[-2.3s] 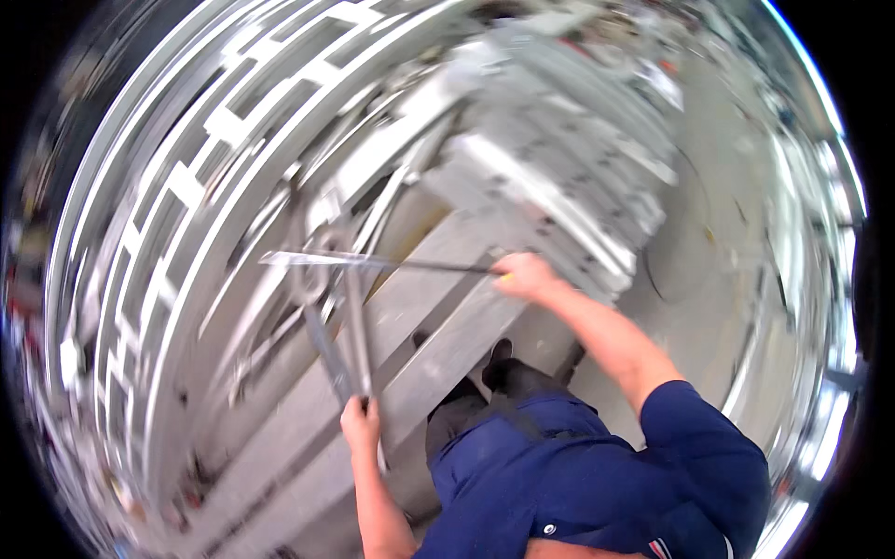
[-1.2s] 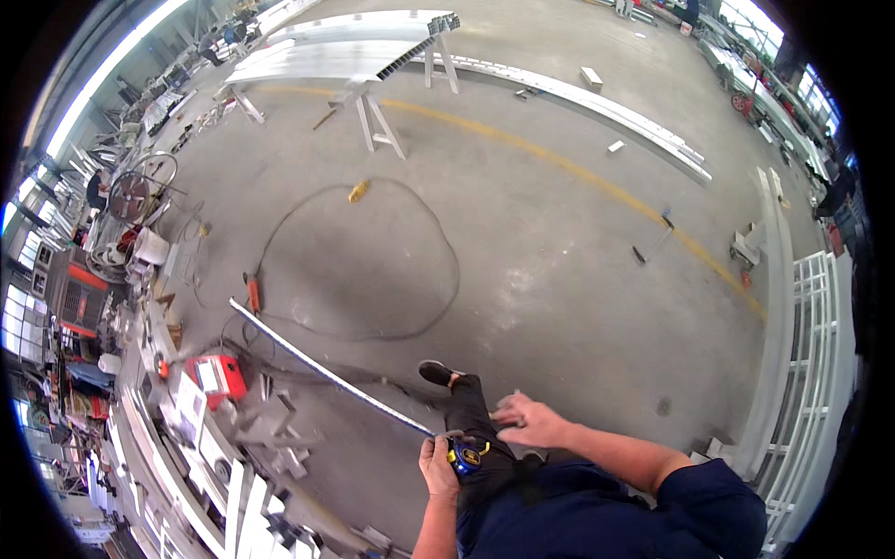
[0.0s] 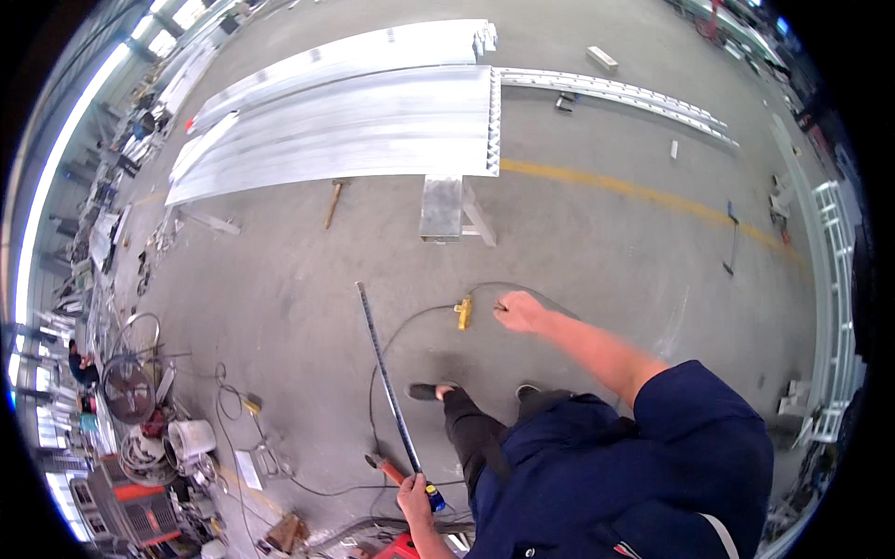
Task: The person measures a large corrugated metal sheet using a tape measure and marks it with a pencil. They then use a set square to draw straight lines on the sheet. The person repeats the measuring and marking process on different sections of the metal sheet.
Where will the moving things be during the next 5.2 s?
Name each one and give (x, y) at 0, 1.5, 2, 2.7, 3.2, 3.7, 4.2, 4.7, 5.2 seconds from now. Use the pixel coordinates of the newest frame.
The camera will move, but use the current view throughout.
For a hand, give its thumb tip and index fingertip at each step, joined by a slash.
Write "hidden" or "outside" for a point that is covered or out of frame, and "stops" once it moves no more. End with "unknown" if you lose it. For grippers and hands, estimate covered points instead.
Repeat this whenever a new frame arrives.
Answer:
blue and yellow tape measure: (432, 498) (239, 239) (244, 191) (268, 188) (268, 191) stops
thin dark pencil: (501, 307) (407, 185) (372, 196) (380, 201) (382, 199) (375, 200) stops
left hand: (419, 474)/(425, 476) (253, 231)/(252, 234) (257, 200)/(256, 201) (281, 191)/(280, 192) stops
right hand: (499, 311)/(503, 309) (401, 183)/(402, 189) (382, 178)/(381, 183) (389, 188)/(388, 191) (388, 190)/(385, 191) (381, 191)/(378, 193) stops

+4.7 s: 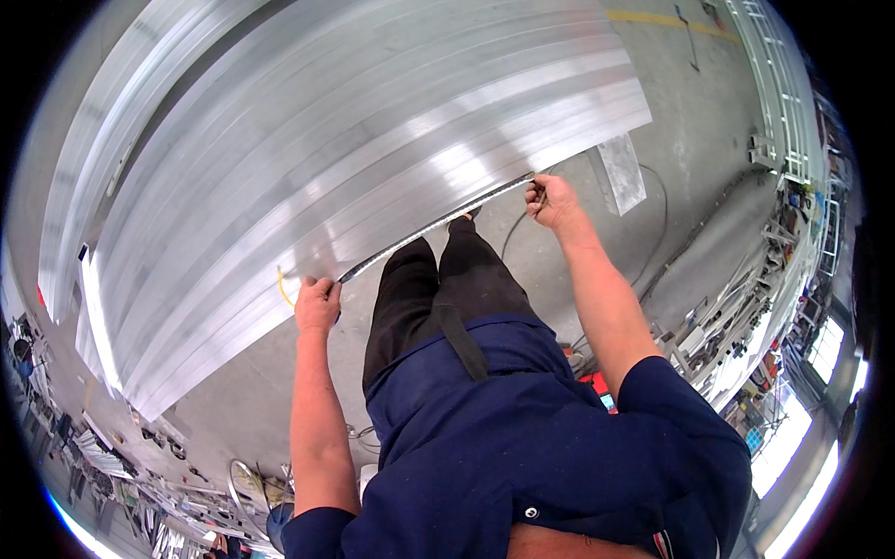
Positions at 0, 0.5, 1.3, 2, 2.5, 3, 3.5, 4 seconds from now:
blue and yellow tape measure: (336, 314) (337, 313) (338, 315) (338, 314) (329, 308) (426, 308) (612, 334) (656, 308)
thin dark pencil: (540, 194) (534, 201) (537, 208) (533, 210) (567, 258) (594, 303) (629, 361) (653, 364)
left hand: (339, 286)/(332, 289) (340, 285)/(333, 288) (340, 286)/(334, 288) (340, 287)/(332, 290) (331, 282)/(324, 283) (437, 279)/(425, 279) (614, 328)/(604, 320) (668, 306)/(658, 306)
right hand: (535, 177)/(535, 183) (529, 178)/(530, 187) (529, 179)/(528, 187) (526, 182)/(526, 186) (521, 186)/(520, 192) (605, 296)/(600, 295) (636, 359)/(633, 356) (658, 363)/(655, 360)

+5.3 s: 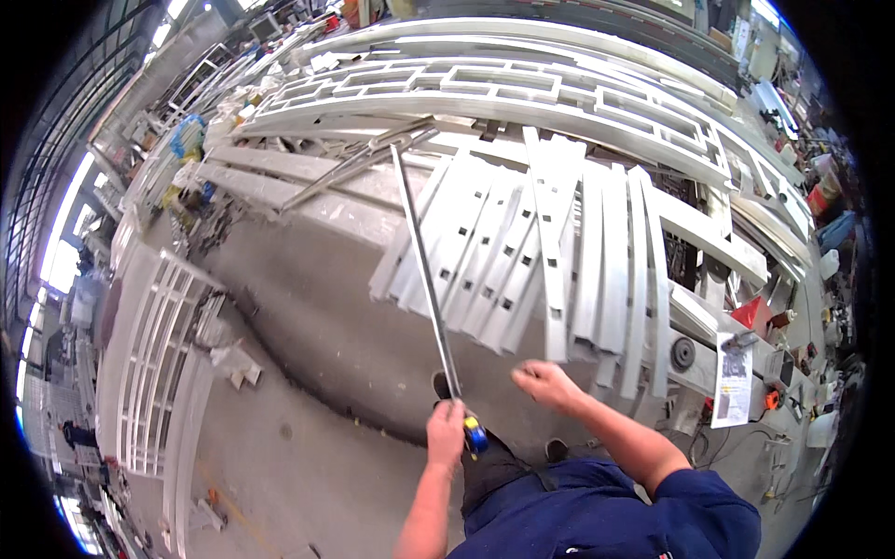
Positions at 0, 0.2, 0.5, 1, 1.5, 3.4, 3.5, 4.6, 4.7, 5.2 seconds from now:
blue and yellow tape measure: (474, 435) (404, 299) (404, 239) (415, 248) (421, 236) (510, 358) (527, 410) (740, 537) (748, 544) hidden
left hand: (460, 403)/(469, 413) (390, 272)/(396, 283) (396, 220)/(401, 227) (407, 228)/(414, 236) (424, 221)/(424, 225) (530, 352)/(525, 353) (552, 416)/(545, 414) (732, 539)/(734, 533) (740, 546)/(742, 541) unknown
right hand: (517, 377)/(523, 382) (515, 372)/(518, 383) (511, 358)/(511, 368) (487, 350)/(486, 363) (501, 339)/(497, 348) (441, 522)/(437, 521) (452, 529)/(447, 526) outside outside unknown

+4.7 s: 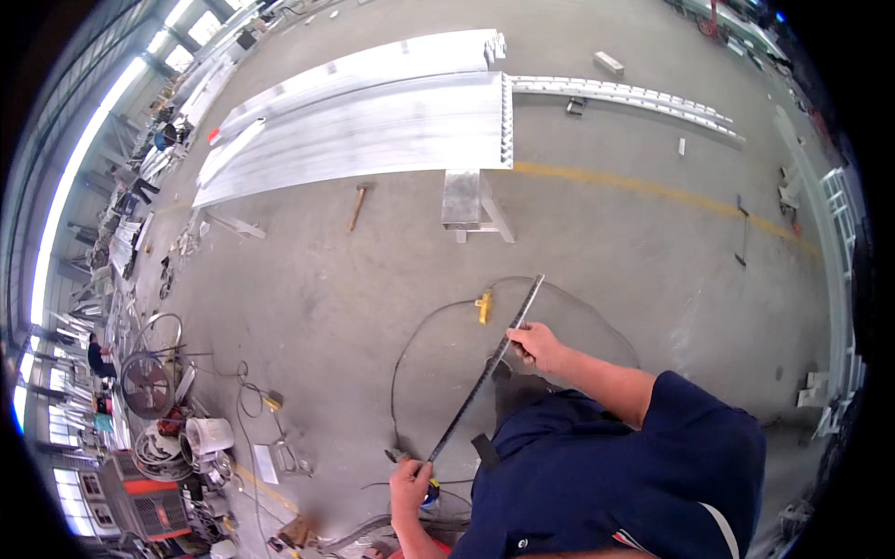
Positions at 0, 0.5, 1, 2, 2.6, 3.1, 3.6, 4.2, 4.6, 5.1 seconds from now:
blue and yellow tape measure: (429, 491) (294, 333) (279, 227) (299, 193) (297, 196) (291, 195) stops
thin dark pencil: (523, 347) (434, 239) (422, 199) (394, 195) (384, 196) (376, 197) stops
left hand: (428, 467)/(424, 471) (305, 324)/(302, 327) (294, 221)/(291, 223) (313, 190)/(308, 195) (312, 192)/(306, 196) (307, 193)/(300, 197) stops
right hand: (509, 335)/(513, 340) (423, 225)/(426, 232) (426, 185)/(425, 189) (396, 186)/(395, 190) (386, 187)/(386, 193) (378, 189)/(377, 193) (375, 191)/(374, 195) stops

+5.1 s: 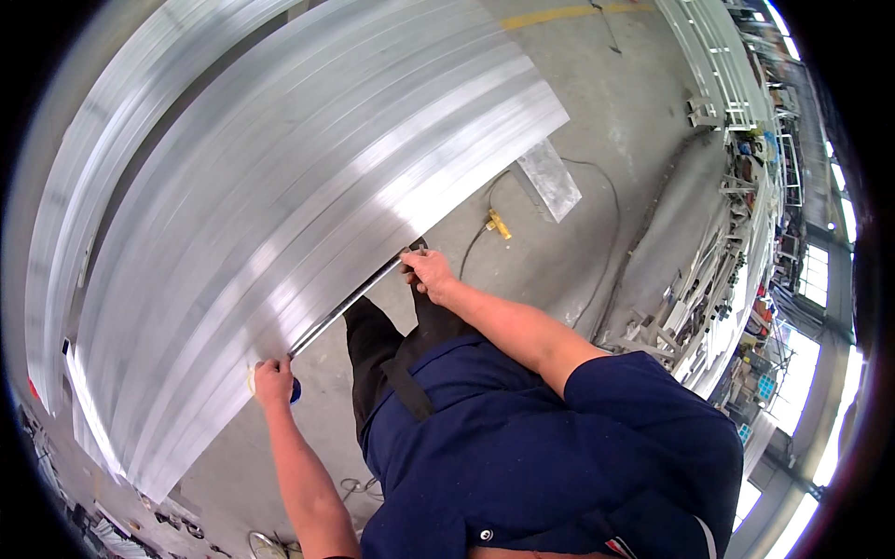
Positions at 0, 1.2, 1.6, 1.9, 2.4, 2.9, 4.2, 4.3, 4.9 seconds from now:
blue and yellow tape measure: (294, 389) (299, 389) (298, 390) (289, 385) (340, 437) (457, 445) (203, 409) (190, 411) (172, 411)
thin dark pencil: (418, 264) hidden (426, 253) (401, 208) hidden hidden hidden hidden (210, 402)
left hand: (287, 358)/(282, 369) (292, 357)/(286, 367) (292, 356)/(286, 366) (274, 349)/(274, 362) (317, 430)/(327, 430) (456, 451)/(450, 454) (353, 485)/(362, 486) (355, 499)/(365, 498) (174, 474)/(169, 475)

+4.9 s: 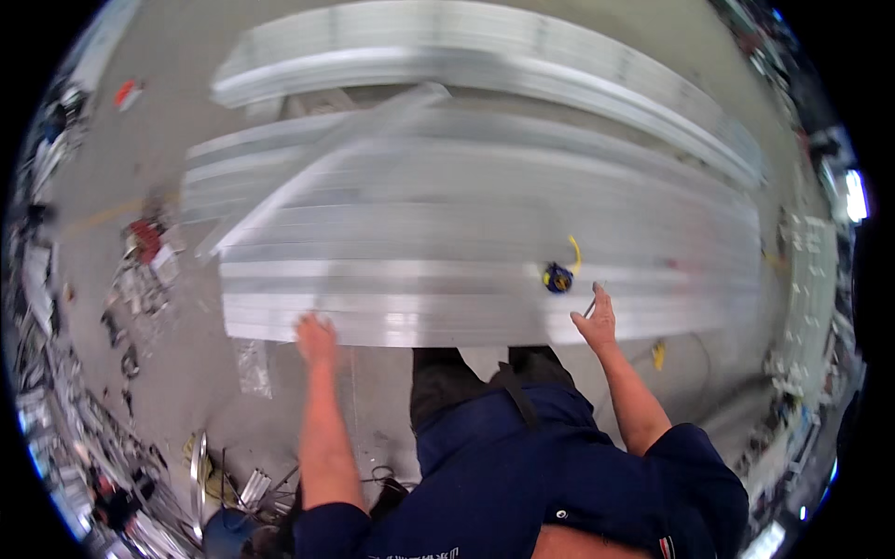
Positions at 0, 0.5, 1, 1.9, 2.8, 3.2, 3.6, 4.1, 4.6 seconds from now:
thin dark pencil: (590, 307) (551, 425) (529, 432) (518, 442) (495, 467) (494, 464) (485, 466) (483, 456) (485, 467)
long aluminum straightedge bar (set square): (319, 168) (338, 166) (371, 196) (318, 323) (262, 329) (260, 321) (269, 304) (280, 297) (279, 285)
left hand: (326, 322)/(311, 315) (272, 220)/(265, 204) (330, 259)/(316, 253) (306, 361)/(286, 342) (282, 342)/(268, 343) (283, 329)/(268, 330) (294, 320)/(275, 315) (296, 314)/(277, 313) (292, 303)/(280, 302)
right hand: (573, 317)/(595, 285) (542, 435)/(558, 430) (524, 427)/(530, 426) (511, 445)/(518, 439) (487, 469)/(496, 460) (486, 465)/(494, 455) (478, 469)/(488, 460) (474, 460)/(484, 450) (473, 469)/(482, 462)

